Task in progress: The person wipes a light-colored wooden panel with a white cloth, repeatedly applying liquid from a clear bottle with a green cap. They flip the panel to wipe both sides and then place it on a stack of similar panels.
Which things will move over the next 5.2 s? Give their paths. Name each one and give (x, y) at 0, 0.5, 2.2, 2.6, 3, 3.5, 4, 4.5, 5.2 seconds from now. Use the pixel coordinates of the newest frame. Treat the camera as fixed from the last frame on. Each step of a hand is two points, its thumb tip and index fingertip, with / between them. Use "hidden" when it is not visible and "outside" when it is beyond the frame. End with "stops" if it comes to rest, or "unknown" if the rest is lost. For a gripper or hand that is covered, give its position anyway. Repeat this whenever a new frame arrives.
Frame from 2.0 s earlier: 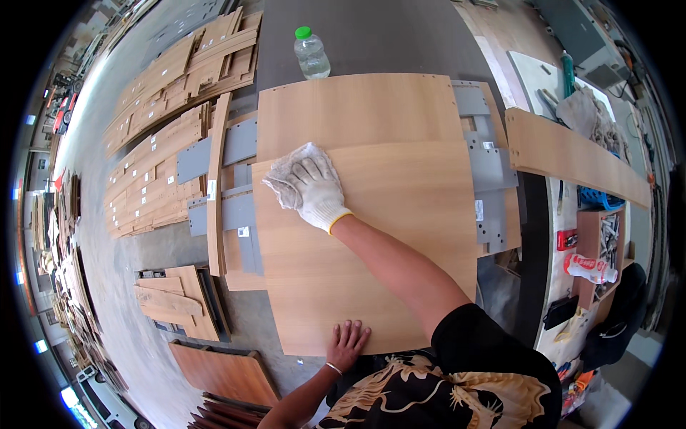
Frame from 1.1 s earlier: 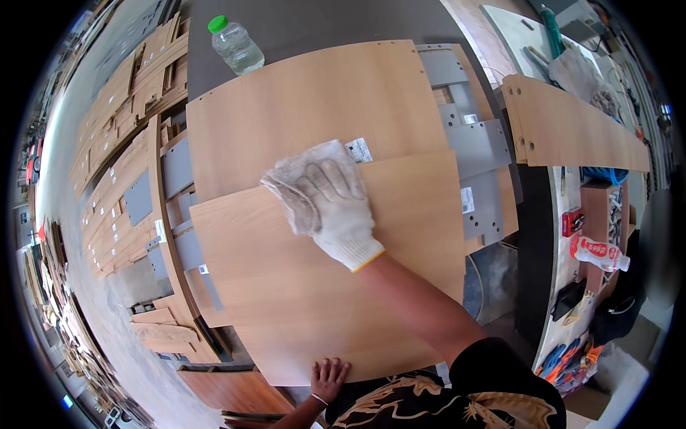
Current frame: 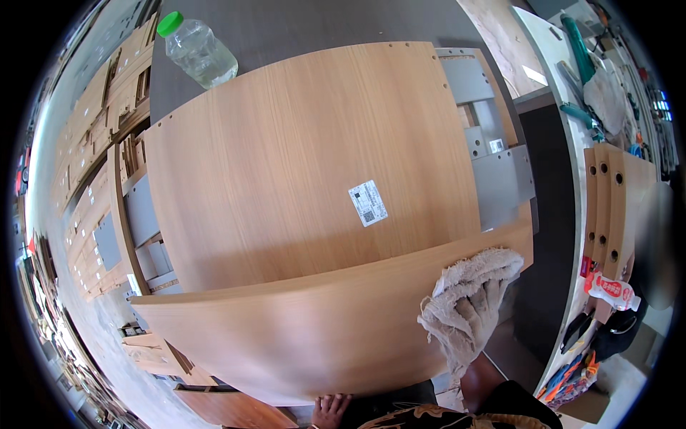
white wiping cloth: (469, 300) (454, 276) hidden (524, 327) (522, 311) (462, 404) (171, 382) (160, 348) (141, 320)
light wooden panel with label: (327, 327) (322, 317) outside outside hidden hidden (143, 428) (167, 420) (147, 371)
left hand: (342, 408)/(349, 394) (344, 417)/(350, 402) outside unknown
right hand: (436, 318)/(452, 298) (430, 292)/(441, 272) (496, 321)/(489, 309) (565, 314)/(566, 290) (583, 286)/(610, 265) (365, 381)/(357, 368) (152, 378)/(137, 363) (154, 348)/(157, 339) (137, 319)/(139, 319)

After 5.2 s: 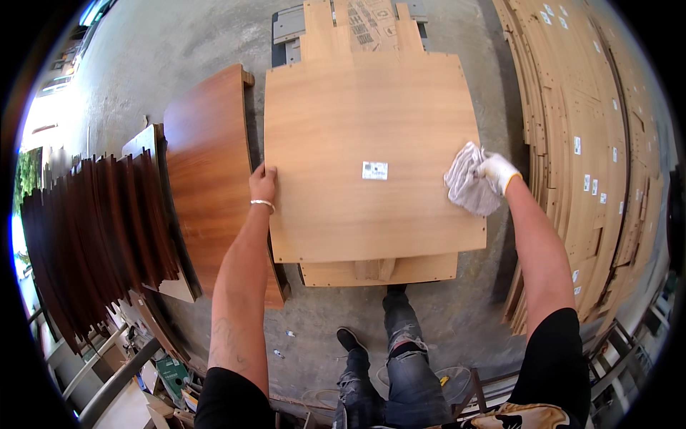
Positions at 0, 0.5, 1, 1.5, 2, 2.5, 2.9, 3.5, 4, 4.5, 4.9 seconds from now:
white wiping cloth: (469, 179) (441, 192) (419, 361) outside outside outside outside outside outside outside outside
light wooden panel with label: (372, 159) (379, 127) (392, 143) stops
left hand: (274, 166)/(273, 159) (304, 225)/(296, 194) (359, 345)/(364, 339) (286, 339)/(289, 327) (426, 409)/(427, 404) (460, 419)/(466, 410) outside outside/(435, 427) outside outside outside
right hand: (477, 174)/(469, 160) (460, 176)/(468, 174) (426, 364)/(430, 354) outside outside outside outside outside outside outside outside

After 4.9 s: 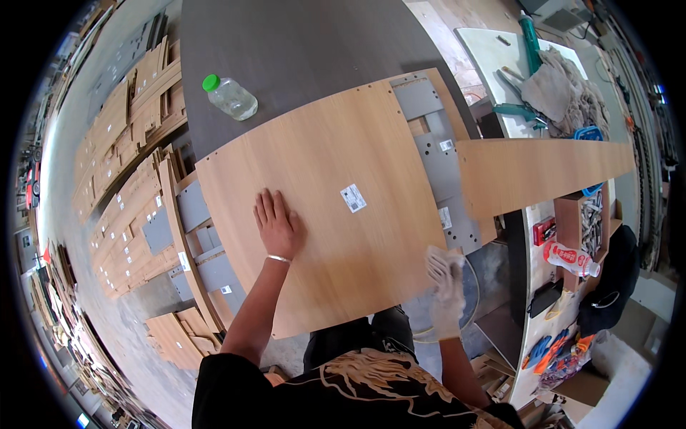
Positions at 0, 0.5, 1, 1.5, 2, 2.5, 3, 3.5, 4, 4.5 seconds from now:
white wiping cloth: (444, 268) (377, 87) (323, 110) (210, 169) (269, 130) (215, 205) (225, 263) (278, 251) (340, 308) (296, 338)
left hand: (292, 213)/(275, 192) (303, 230)/(285, 206) (308, 229)/(291, 205) (322, 235)/(311, 211) (321, 224)/(303, 200) (335, 217)/(331, 207) (370, 266)/(362, 241) (359, 305)/(353, 287) (269, 259)/(258, 237) (274, 246)/(260, 223)
right hand: (437, 284)/(447, 265) (360, 93)/(363, 75) (323, 122)/(325, 99) (216, 182)/(202, 165) (266, 147)/(252, 132) (232, 223)/(227, 217) (236, 288)/(234, 285) (292, 263)/(285, 258) (360, 319)/(347, 310) (311, 341)/(291, 335)

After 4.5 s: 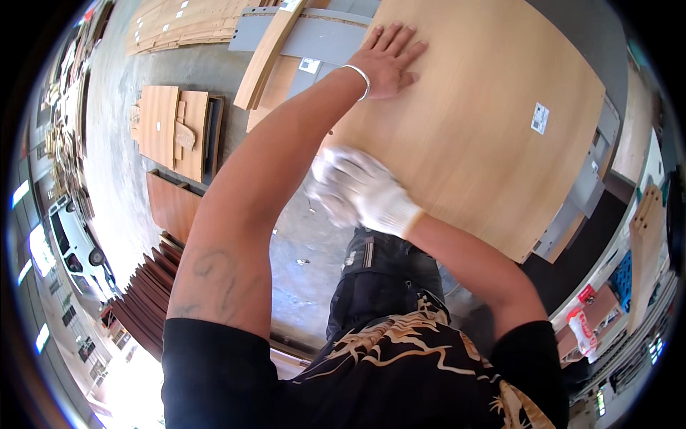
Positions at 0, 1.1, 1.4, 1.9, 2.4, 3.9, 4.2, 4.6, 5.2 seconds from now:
white wiping cloth: (338, 184) (528, 285) (407, 204) (498, 234) (586, 108) (553, 155) (552, 181) (552, 177) (534, 143)
left hand: (415, 71)/(425, 41) (400, 59)/(409, 28) (463, 73)/(463, 42) (468, 69)/(467, 37) (474, 89)/(476, 52) (468, 81)/(470, 47) (469, 89)/(488, 62) (458, 90)/(471, 60) (452, 53)/(456, 28)
right hand: (352, 202)/(336, 176) (531, 291)/(533, 288) (405, 219)/(414, 197) (489, 241)/(503, 231) (580, 110)/(585, 107) (539, 160)/(551, 151) (545, 176)/(554, 172) (546, 171)/(552, 169) (560, 200)/(570, 186)

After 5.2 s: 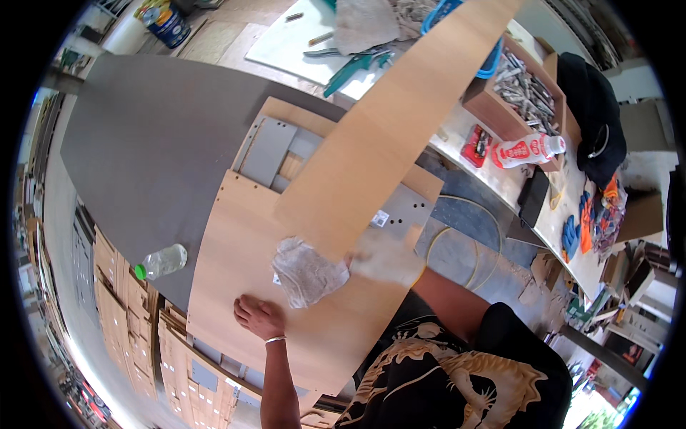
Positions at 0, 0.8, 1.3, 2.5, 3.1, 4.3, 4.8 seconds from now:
light wooden panel with label: (289, 295) (289, 295) (289, 295) (259, 276) (261, 273) (274, 276) (273, 276)
small metal scraper blade: hidden (435, 122) hidden (245, 165) (245, 164) (252, 163) (255, 165)
left hand: (260, 304)/(241, 297) (254, 299)/(235, 295) (243, 270)/(228, 262) (245, 178)/(240, 184) (245, 178)/(241, 185) stops
right hand: (354, 258)/(342, 235) (442, 110)/(439, 102) (446, 136)/(444, 120) (256, 158)/(242, 157) (254, 155)/(241, 151) (248, 157)/(252, 156) (249, 157)/(253, 156)

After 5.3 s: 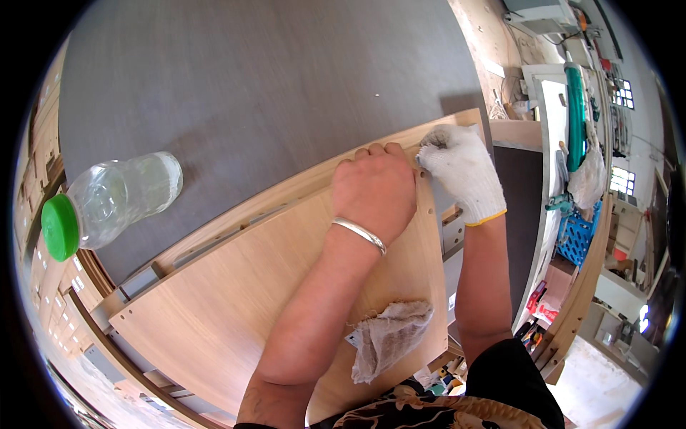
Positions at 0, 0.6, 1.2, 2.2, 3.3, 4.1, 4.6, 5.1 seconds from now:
white wiping cloth: (388, 338) (388, 338) (388, 338) (388, 338) (388, 338) (379, 275) (429, 314) (418, 319)
light wooden panel with label: (292, 295) (294, 293) (299, 293) (312, 286) (321, 338) (321, 338) (318, 343) (310, 379)
small metal scraper blade: (424, 161) (430, 171) (433, 179) (445, 187) (535, 255) (545, 266) (545, 266) hidden
left hand: (408, 174)/(386, 169) (406, 174)/(384, 169) (403, 173)/(380, 168) (390, 171)/(381, 143) (303, 193)/(297, 151) (332, 386)/(321, 375) (266, 386)/(238, 391) (254, 428)/(249, 423)
right hand: (428, 154)/(426, 156) (427, 155)/(428, 162) (433, 160)/(428, 158) (448, 175)/(436, 173) (537, 253)/(535, 252) (363, 313)/(372, 284) (426, 328)/(435, 312) (423, 321)/(421, 312)

